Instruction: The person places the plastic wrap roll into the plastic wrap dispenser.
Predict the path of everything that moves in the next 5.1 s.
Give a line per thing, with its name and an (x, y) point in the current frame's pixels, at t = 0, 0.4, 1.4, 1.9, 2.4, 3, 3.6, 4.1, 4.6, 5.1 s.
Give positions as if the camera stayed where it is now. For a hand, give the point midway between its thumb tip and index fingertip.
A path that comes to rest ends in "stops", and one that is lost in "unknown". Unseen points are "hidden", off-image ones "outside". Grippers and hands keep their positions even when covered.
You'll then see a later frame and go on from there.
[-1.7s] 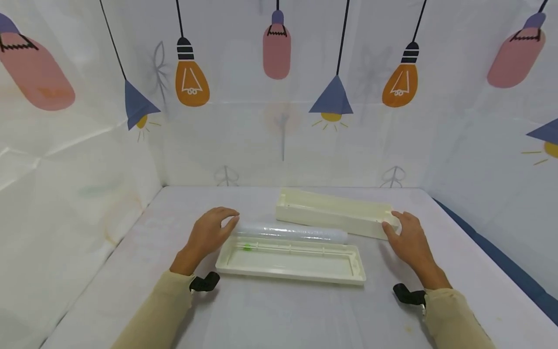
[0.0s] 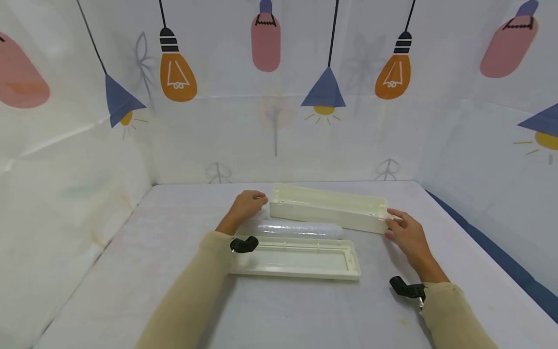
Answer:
cream plastic dispenser box: (329, 208) (329, 209) (330, 209) (329, 207) (327, 206) (324, 204) (318, 201) (314, 199) stops
left hand: (266, 198) (269, 199) (274, 199) (274, 198) (272, 197) (270, 195) (264, 195) (258, 195) stops
right hand: (393, 214) (395, 215) (394, 217) (394, 215) (393, 214) (389, 210) (381, 206) (376, 203) stops

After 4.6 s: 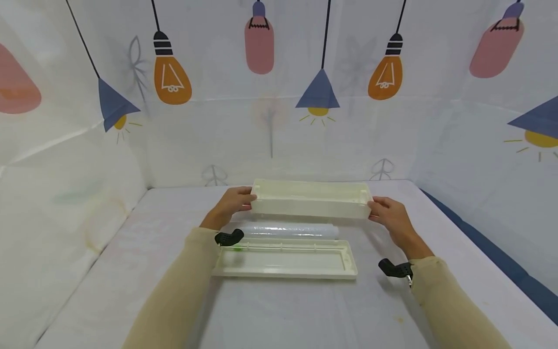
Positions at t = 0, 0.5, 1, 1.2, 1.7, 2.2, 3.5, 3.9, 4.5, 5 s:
cream plastic dispenser box: (311, 199) (308, 199) (301, 199) (297, 199) (289, 199) (286, 200) (278, 206) stops
left hand: (256, 194) (252, 194) (244, 194) (240, 195) (232, 197) (228, 198) (221, 205) (220, 206) (218, 218) (215, 226)
right hand: (373, 201) (370, 199) (363, 198) (358, 197) (348, 197) (344, 198) (335, 205) (342, 204) (346, 214) (343, 223)

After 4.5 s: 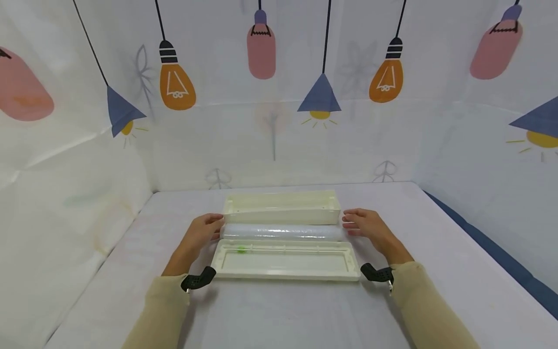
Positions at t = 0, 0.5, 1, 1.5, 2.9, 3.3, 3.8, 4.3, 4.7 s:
left hand: (222, 220) (218, 228) (219, 232) (219, 235) (221, 227) (222, 225) stops
right hand: (348, 215) (346, 225) (343, 232) (341, 235) (344, 233) (347, 229) stops

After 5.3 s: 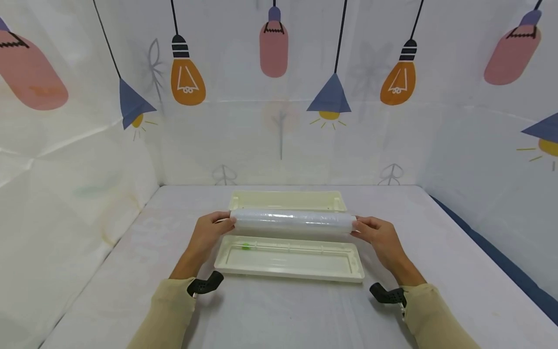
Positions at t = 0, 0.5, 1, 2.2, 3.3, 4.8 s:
plastic wrap roll: (293, 221) (293, 216) (292, 210) (286, 198) stops
left hand: (233, 219) (232, 214) (232, 209) (228, 196) stops
right hand: (355, 224) (354, 222) (354, 214) (343, 198) stops

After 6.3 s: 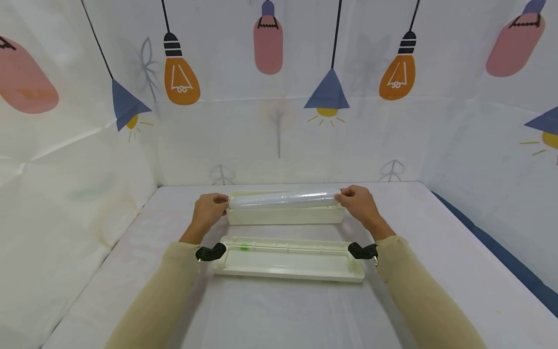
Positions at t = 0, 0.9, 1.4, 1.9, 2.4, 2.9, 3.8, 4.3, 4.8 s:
left hand: (226, 202) (226, 204) (225, 206) (224, 209) (220, 220) (219, 232) (222, 240) stops
right hand: (340, 197) (341, 198) (341, 197) (342, 194) (348, 198) (356, 213) (351, 241) (350, 243) (351, 237)

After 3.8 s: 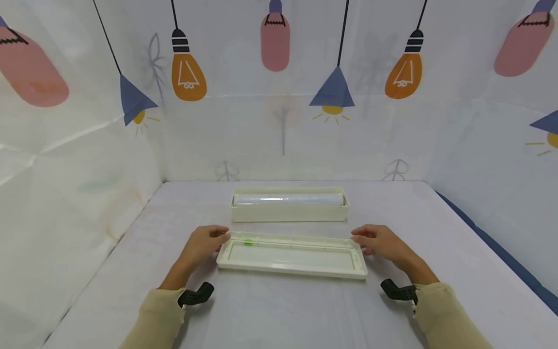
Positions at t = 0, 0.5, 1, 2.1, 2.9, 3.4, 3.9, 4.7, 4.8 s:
cream dispenser lid with green cutter: (292, 255) (291, 255) (292, 252) (293, 241) (289, 237) (291, 231) (296, 226) (294, 222) (294, 221)
left hand: (227, 235) (228, 234) (227, 232) (227, 223) (222, 217) stops
right hand: (354, 239) (354, 241) (355, 235) (361, 224) (356, 222) (358, 219) (366, 214) stops

